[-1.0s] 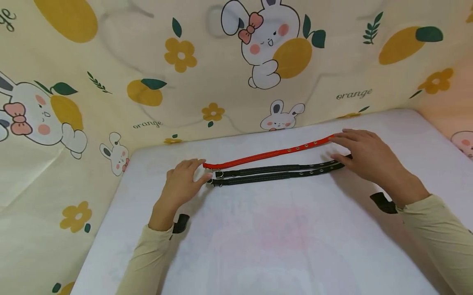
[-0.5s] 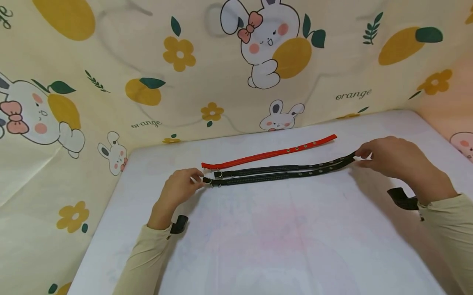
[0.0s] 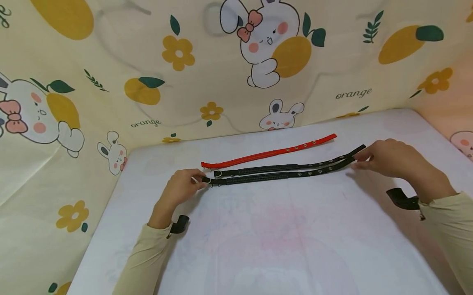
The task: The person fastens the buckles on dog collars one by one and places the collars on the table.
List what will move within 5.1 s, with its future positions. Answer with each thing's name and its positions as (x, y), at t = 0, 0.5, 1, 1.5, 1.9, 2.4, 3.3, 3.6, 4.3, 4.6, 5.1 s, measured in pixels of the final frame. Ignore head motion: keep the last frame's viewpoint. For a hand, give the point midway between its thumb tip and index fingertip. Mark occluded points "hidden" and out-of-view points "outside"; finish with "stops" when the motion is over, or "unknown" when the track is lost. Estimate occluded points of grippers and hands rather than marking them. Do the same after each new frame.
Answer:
black dog collar: (278, 177) (279, 177) (278, 177) (277, 177) (276, 177) (273, 178) (269, 180) (267, 181) stops
left hand: (212, 183) (211, 183) (212, 183) (214, 178) (213, 177) (214, 176) (218, 166) (220, 160) (234, 155) (237, 155) (242, 156)
right hand: (360, 165) (357, 169) (353, 166) (350, 161) (348, 155) (341, 156) (329, 139) (316, 134) (293, 141) (287, 145) (280, 147)

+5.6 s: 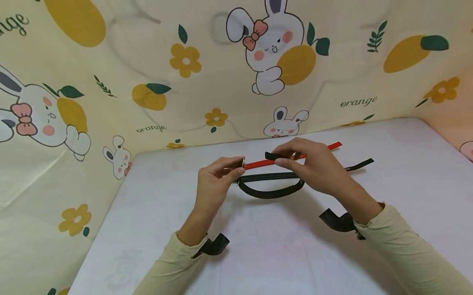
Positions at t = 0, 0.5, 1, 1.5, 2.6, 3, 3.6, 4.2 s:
left hand: (249, 164) (251, 165) (255, 168) (257, 171) (253, 168) (247, 166) (249, 166) (253, 168)
right hand: (278, 160) (273, 166) (270, 170) (266, 173) (269, 174) (274, 168) (276, 166) (273, 169)

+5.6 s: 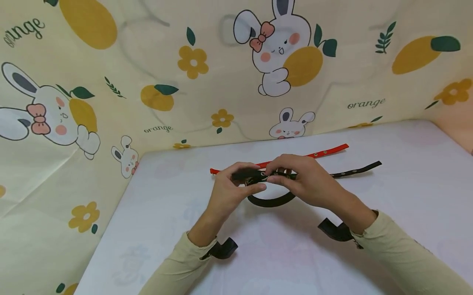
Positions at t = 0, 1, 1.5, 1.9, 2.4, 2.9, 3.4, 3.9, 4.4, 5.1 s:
left hand: (267, 176) (262, 172) (262, 172) (261, 171) (261, 169) (264, 171) (263, 172) (259, 171) (256, 166) (260, 170)
right hand: (273, 179) (269, 167) (270, 169) (273, 169) (271, 170) (270, 172) (268, 174) (268, 175) (272, 172) (269, 176)

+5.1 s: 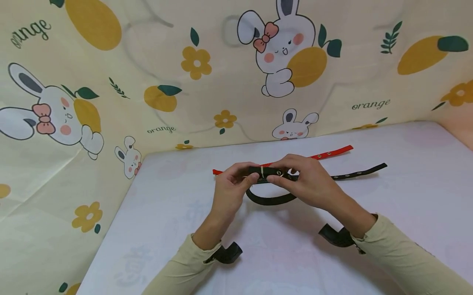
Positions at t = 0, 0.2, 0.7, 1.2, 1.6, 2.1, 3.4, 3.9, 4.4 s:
left hand: (263, 171) (262, 170) (258, 166) (255, 164) (263, 169) (260, 169) (260, 171) (255, 166) (260, 167)

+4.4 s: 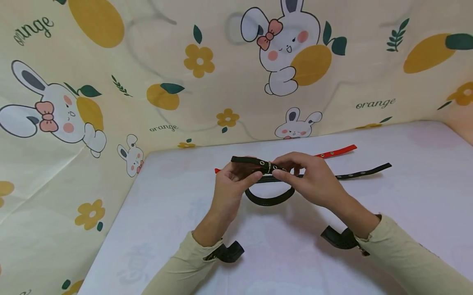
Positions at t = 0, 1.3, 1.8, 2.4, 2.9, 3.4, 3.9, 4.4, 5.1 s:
black dog collar: (270, 202) (270, 204) (270, 202) (268, 200) (266, 197) (265, 195) (266, 192) (269, 194) (265, 192)
left hand: (263, 166) (265, 168) (265, 168) (263, 167) (253, 162) (251, 161) (257, 164) (259, 166) (255, 164)

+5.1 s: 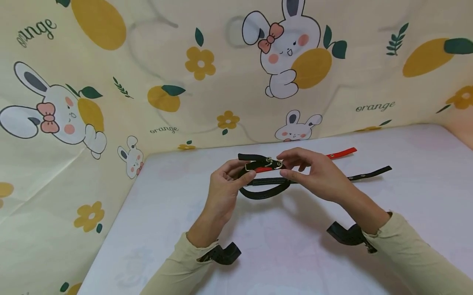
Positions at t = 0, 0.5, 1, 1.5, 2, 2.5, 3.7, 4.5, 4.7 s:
left hand: (256, 166) (266, 172) (269, 175) (269, 175) (266, 175) (264, 171) (266, 170) (262, 167) (260, 166)
right hand: (282, 166) (276, 168) (276, 170) (277, 172) (275, 173) (274, 170) (277, 172) (279, 169) (278, 167)

